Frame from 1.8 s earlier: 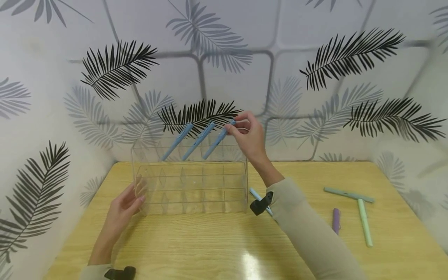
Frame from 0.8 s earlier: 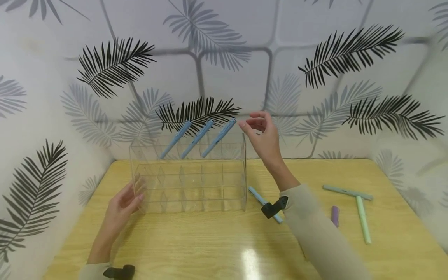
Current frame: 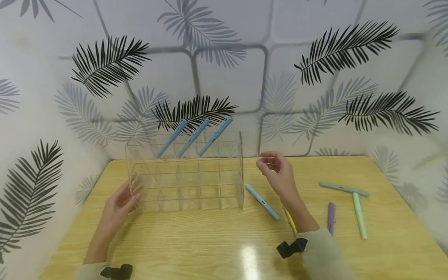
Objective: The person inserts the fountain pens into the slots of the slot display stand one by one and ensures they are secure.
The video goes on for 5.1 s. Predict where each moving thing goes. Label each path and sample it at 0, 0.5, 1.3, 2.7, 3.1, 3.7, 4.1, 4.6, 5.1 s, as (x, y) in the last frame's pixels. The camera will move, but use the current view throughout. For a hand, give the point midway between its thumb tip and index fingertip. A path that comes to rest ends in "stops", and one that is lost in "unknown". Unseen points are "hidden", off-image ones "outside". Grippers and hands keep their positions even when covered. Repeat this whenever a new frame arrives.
light blue fountain pen: (262, 201) (262, 201) (260, 199) (268, 184) (256, 184) (231, 176) (217, 166) (198, 154) (185, 157)
right hand: (258, 157) (253, 177) (251, 189) (259, 168) (254, 164) (237, 155) (227, 148) (212, 141) (199, 144)

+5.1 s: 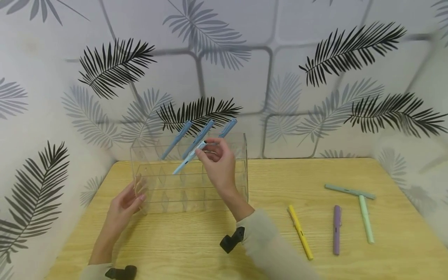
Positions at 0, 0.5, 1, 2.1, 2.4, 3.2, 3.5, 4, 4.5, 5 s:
light blue fountain pen: (190, 158) (181, 165) stops
right hand: (203, 145) (195, 153) (190, 157) (193, 160) (195, 158) (225, 161) (246, 167) (274, 182) (284, 196) (284, 207)

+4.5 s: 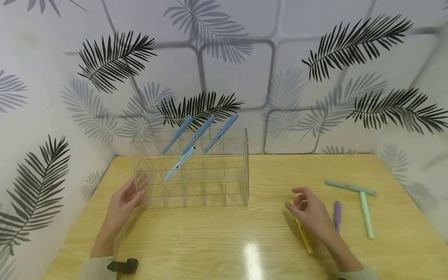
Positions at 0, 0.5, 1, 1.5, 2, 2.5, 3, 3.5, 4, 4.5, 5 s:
yellow fountain pen: (301, 227) (302, 225) (303, 222) (295, 215) (277, 197) (256, 177) (236, 164) (221, 153) (209, 152) (200, 161) (199, 162)
right hand: (285, 192) (284, 203) (287, 198) (286, 189) (276, 173) (260, 159) (245, 150) (230, 137) (221, 140) (212, 149) (209, 152)

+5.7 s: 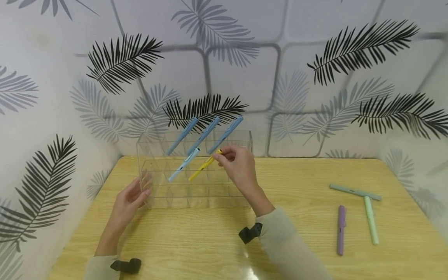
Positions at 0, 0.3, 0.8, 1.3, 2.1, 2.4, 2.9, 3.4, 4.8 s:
purple fountain pen: (342, 230) (342, 230) (342, 230) (342, 230) (342, 230) (342, 230) (342, 230) (342, 230) (347, 216)
right hand: (218, 154) (219, 155) (228, 152) (246, 158) (295, 177) (314, 185) (335, 199) (335, 207) (330, 193)

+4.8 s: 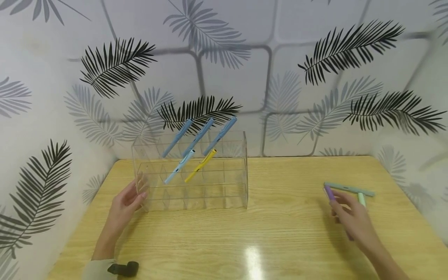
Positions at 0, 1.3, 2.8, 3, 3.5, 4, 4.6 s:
purple fountain pen: (339, 212) (284, 183) (231, 152) (228, 151) (219, 158) (218, 163) (220, 164)
right hand: (324, 190) (286, 164) (240, 141) (236, 141) (229, 146) (226, 150) (229, 151)

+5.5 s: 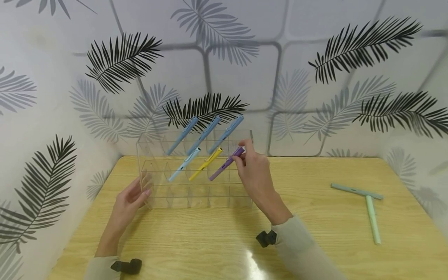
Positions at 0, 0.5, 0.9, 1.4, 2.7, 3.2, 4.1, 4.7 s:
right hand: (236, 151) (241, 150) (250, 154) (273, 164) (353, 178) (361, 189) (360, 198) (364, 190)

